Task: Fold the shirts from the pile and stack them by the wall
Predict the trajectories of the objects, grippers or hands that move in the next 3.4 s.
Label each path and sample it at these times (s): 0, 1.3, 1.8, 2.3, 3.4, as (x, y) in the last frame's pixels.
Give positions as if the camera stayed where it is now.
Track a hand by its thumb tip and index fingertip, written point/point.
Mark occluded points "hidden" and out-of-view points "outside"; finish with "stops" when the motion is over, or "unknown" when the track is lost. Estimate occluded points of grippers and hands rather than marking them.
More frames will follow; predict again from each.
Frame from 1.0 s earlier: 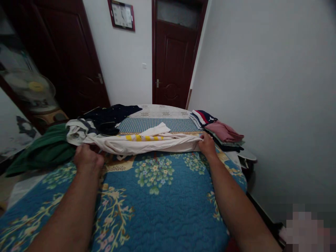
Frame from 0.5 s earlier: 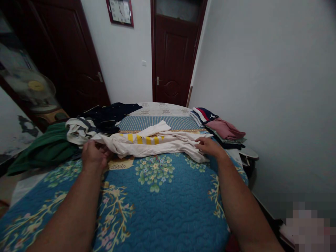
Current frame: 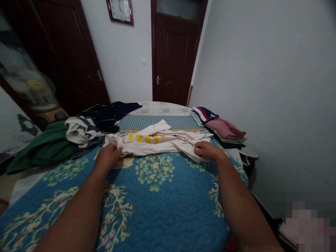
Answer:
left hand: (122, 148)/(119, 150) (108, 142)/(106, 138) (110, 141)/(106, 136) (119, 143)/(115, 138) (122, 143)/(116, 139)
right hand: (196, 152)/(196, 153) (192, 138)/(192, 143) (196, 138)/(194, 135) (199, 141)/(196, 133) (196, 137)/(195, 137)

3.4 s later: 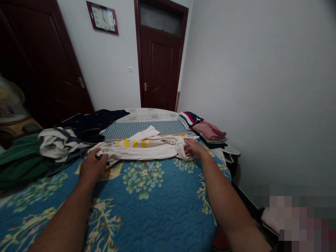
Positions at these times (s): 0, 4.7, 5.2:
white T-shirt with yellow print: (145, 147) (151, 153) (153, 152)
left hand: (108, 153)/(101, 150) (122, 167)/(118, 164) (126, 168)/(116, 160)

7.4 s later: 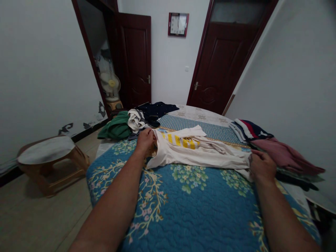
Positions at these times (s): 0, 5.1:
white T-shirt with yellow print: (197, 150) (193, 130)
right hand: (251, 156)/(252, 151) (258, 153)/(257, 151)

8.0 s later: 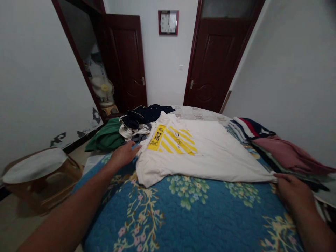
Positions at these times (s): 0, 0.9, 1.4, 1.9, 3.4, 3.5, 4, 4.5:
left hand: (141, 146)/(137, 145) (146, 157)/(144, 154) (141, 153)/(137, 149) (147, 171)/(144, 153) (134, 148)/(133, 151) (134, 147)/(133, 152) (134, 151)/(132, 151) (142, 160)/(136, 147)
right hand: (276, 178)/(274, 176) (281, 176)/(275, 172) (280, 176)/(274, 174) (274, 181)/(273, 181) (273, 184)/(275, 184) (272, 185)/(275, 183) (273, 185)/(275, 185) (275, 181)/(276, 182)

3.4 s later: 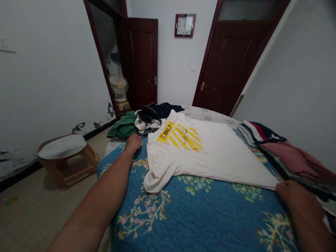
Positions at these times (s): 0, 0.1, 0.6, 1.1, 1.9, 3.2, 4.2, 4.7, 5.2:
white T-shirt with yellow print: (202, 149) (202, 149) (201, 148) (201, 148) (202, 144) (204, 156) (201, 157) stops
left hand: (146, 139)/(145, 141) (146, 138)/(145, 142) (146, 141)/(144, 142) (153, 150)/(148, 138) (156, 161)/(158, 158) (148, 153)/(146, 153) (146, 142)/(146, 134) (142, 139)/(144, 135) (169, 145)/(171, 141)
right hand: (277, 188)/(280, 187) (276, 188)/(279, 187) (276, 188)/(279, 188) (279, 183)/(281, 186) (283, 187)/(276, 183) (289, 205)/(285, 202) (218, 161)/(219, 154) stops

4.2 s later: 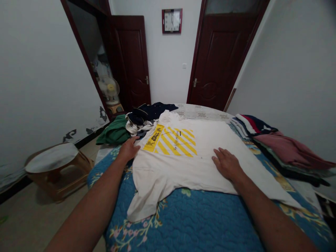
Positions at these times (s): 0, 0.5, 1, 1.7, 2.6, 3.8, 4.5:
left hand: (139, 145)/(138, 137) (135, 143)/(137, 138) (163, 147)/(165, 141) (146, 130)/(146, 132) (158, 149)/(149, 141) (152, 158)/(140, 149) (174, 146)/(167, 139)

